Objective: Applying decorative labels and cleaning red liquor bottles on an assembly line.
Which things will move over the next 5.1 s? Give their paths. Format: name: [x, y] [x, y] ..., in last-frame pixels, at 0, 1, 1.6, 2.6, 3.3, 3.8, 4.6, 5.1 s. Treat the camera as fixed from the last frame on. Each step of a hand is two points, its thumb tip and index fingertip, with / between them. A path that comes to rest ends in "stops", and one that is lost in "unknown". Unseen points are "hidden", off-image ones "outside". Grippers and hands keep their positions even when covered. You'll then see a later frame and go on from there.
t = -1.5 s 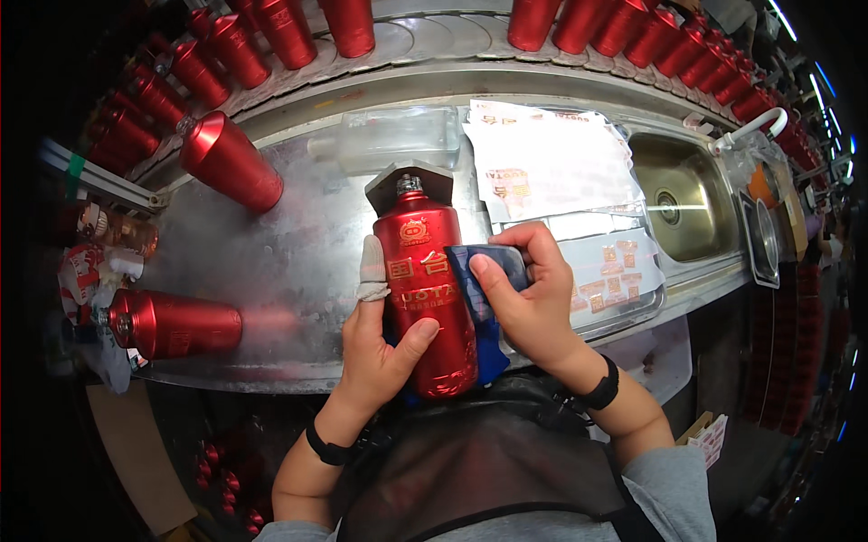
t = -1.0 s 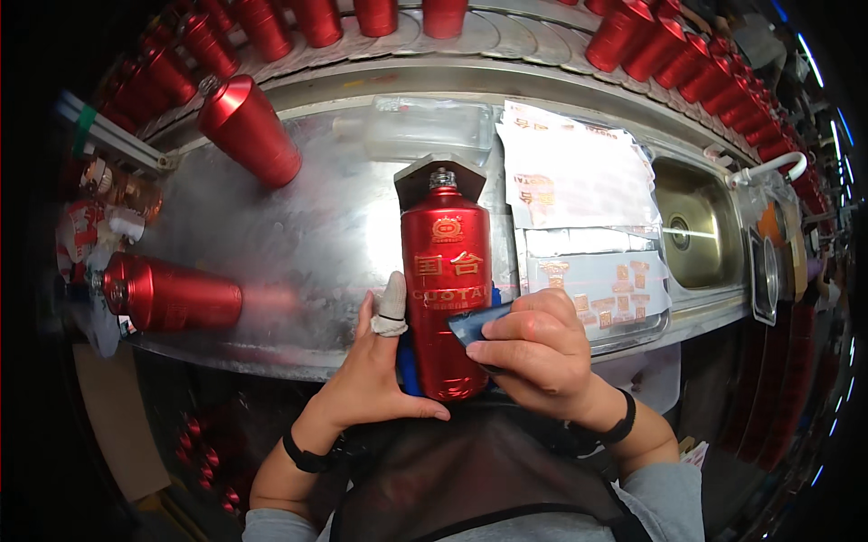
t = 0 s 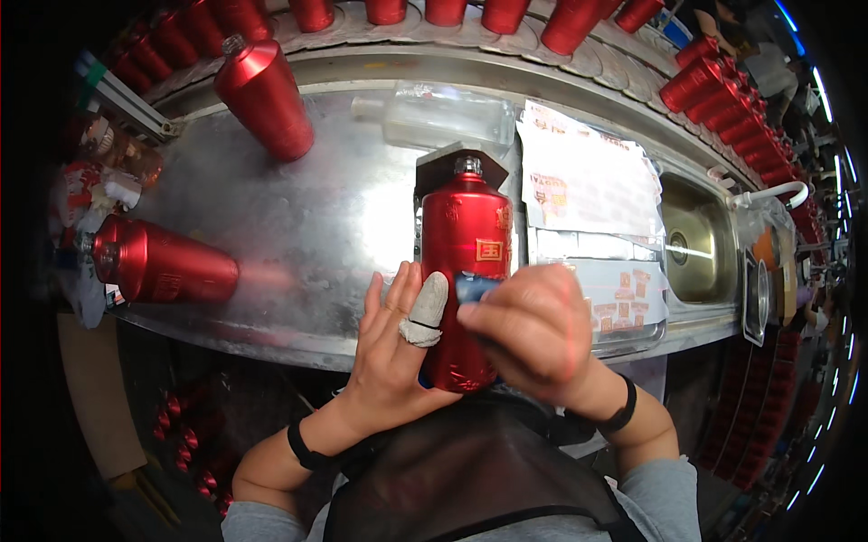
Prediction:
red liquor bottle with gold lettering: [465, 278] [465, 279] [465, 282] [463, 281] [448, 278] [447, 267] [448, 274] [448, 277]
dark blue scraper card: [476, 291] [536, 253] [537, 257] [530, 303] [535, 262] [537, 272] [540, 287] [587, 304]
left hand: [467, 377]/[436, 275] [477, 355]/[457, 250] [490, 283]/[483, 215] [464, 323]/[462, 263] [433, 263]/[427, 217] [412, 305]/[411, 244] [446, 295]/[407, 218] [448, 300]/[407, 222]
right hand: [489, 337]/[479, 313] [530, 235]/[545, 233] [536, 242]/[547, 239] [515, 307]/[536, 299] [524, 267]/[542, 251] [484, 329]/[499, 316] [542, 283]/[548, 272] [576, 254]/[577, 256]

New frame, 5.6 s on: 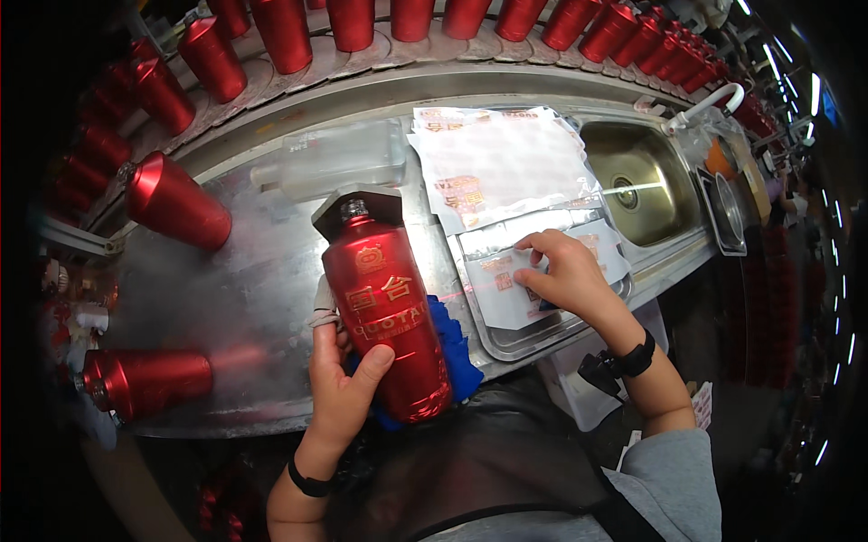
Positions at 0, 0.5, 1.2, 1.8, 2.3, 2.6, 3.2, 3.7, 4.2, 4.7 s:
small square gold decal: [503, 280] [506, 279] [434, 354] [419, 391] [415, 366] [407, 361] stops
left hand: [387, 347]/[337, 283] [391, 346]/[345, 282] [400, 401]/[325, 312] [390, 382]/[381, 320] [395, 369]/[388, 307] [395, 384]/[326, 317] unknown
right hand: [525, 275]/[527, 253] [513, 265]/[515, 245] [460, 345]/[470, 335] [455, 389]/[458, 376] [424, 393]/[447, 339] [422, 377]/[448, 334] [422, 386]/[447, 334] [421, 383]/[449, 335] [419, 380]/[448, 336] [421, 369]/[449, 335]

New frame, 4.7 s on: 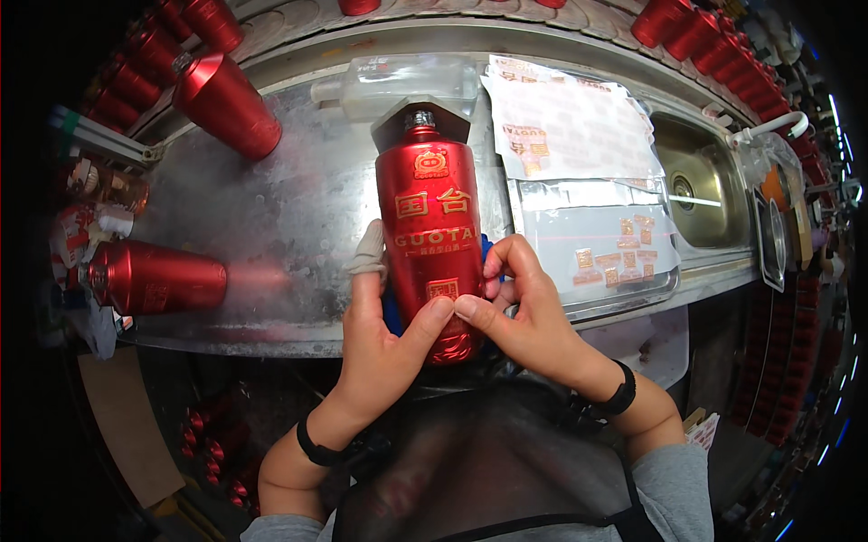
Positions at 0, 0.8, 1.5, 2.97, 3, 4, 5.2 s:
left hand: [444, 301]/[385, 228] [440, 316]/[383, 233] [447, 322]/[386, 232] [436, 293]/[389, 219] [436, 292]/[391, 220] [446, 307]/[393, 223] [424, 315]/[372, 235]
right hand: [454, 304]/[490, 276] [439, 284]/[490, 262] [440, 308]/[488, 258] [454, 283]/[487, 262] [455, 284]/[486, 262] [452, 306]/[489, 263] [548, 218]/[544, 240]

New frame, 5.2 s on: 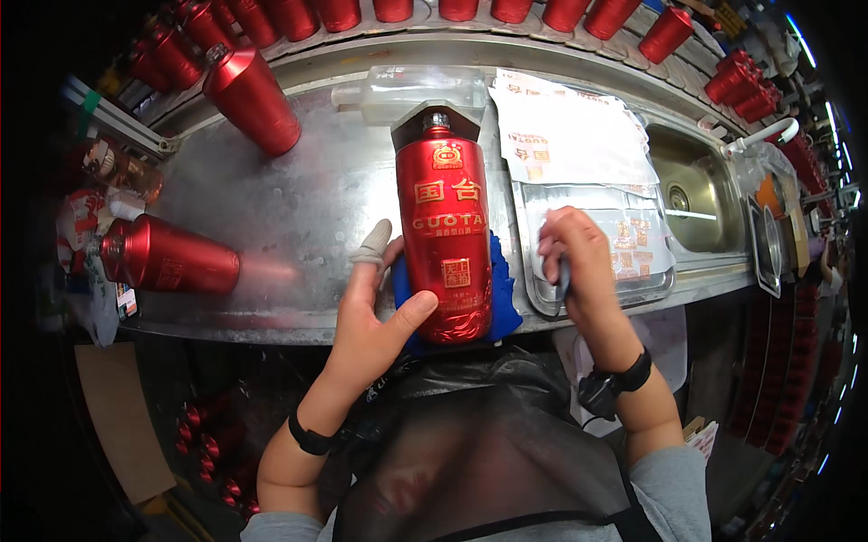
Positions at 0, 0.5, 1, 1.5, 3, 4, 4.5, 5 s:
dark blue scraper card: [562, 278] [503, 288] [501, 347] [516, 313] [495, 282] [512, 304] [513, 284] hidden
small square gold decal: [456, 274] [456, 274] [456, 274] [456, 274] [456, 274] [456, 274] [446, 272] [438, 270]
left hand: [434, 297]/[386, 225] [437, 304]/[399, 233] [435, 300]/[405, 233] [441, 337]/[397, 238] [450, 345]/[401, 245] [444, 340]/[435, 288] [453, 320]/[446, 258] [361, 143]/[377, 152]
right hand: [549, 213]/[545, 234] [500, 291]/[498, 273] [496, 353]/[494, 333] [503, 307]/[518, 291] [483, 277]/[502, 268] [497, 296]/[513, 282] [503, 277]/[512, 268] [468, 351]/[492, 268]

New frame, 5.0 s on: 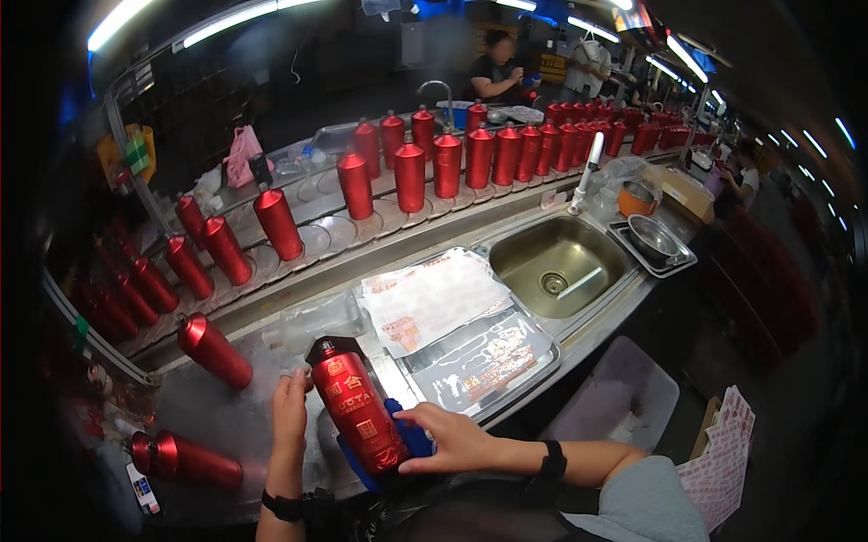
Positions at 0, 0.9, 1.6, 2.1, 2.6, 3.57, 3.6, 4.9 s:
red liquor bottle with gold lettering: [357, 406] [285, 516] outside outside hidden hidden hidden hidden
left hand: [292, 368]/[306, 370] [231, 527]/[210, 502] outside unknown
right hand: [405, 470]/[400, 416] [382, 497]/[332, 452] [343, 475]/[316, 441] [322, 452]/[297, 433] [320, 450]/[300, 435] [382, 376]/[371, 347] [387, 373]/[376, 343] [248, 414]/[224, 386]

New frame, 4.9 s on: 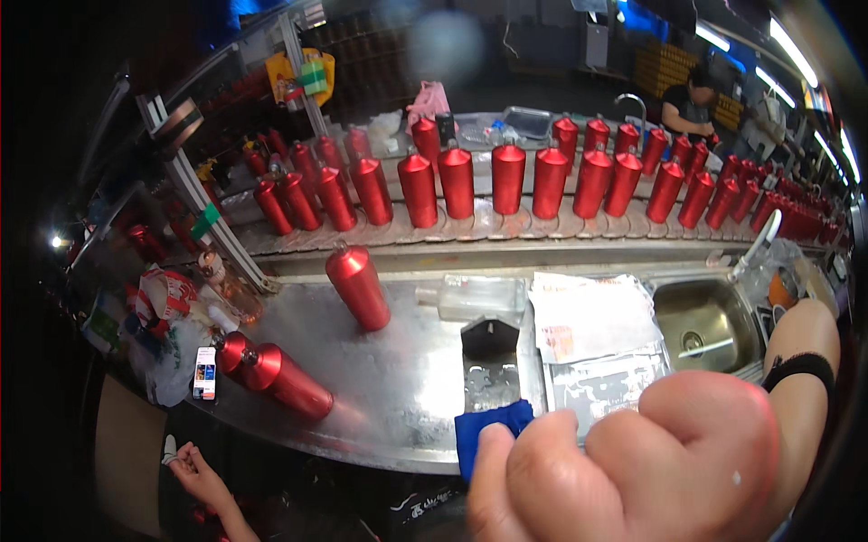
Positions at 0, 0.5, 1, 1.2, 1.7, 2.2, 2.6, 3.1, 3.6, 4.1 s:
dark blue scraper card: hidden hidden hidden hidden hidden hidden hidden [655, 385] [648, 401] [640, 416]
left hand: [190, 448]/[187, 445] [189, 451]/[172, 444] [222, 430]/[208, 420] [242, 418]/[230, 408] [193, 450]/[189, 440] [192, 442]/[194, 432] [210, 453]/[201, 449] [255, 418]/[217, 389] [305, 390]/[258, 362] [287, 363]/[235, 345]
right hand: [564, 458]/[550, 422] [474, 470]/[458, 441] [468, 462]/[460, 437] [494, 446]/[487, 422] [446, 466]/[438, 447] [513, 465]/[507, 450] [598, 401]/[591, 384] [640, 383]/[644, 385] [651, 381]/[652, 378] [620, 385]/[622, 381]

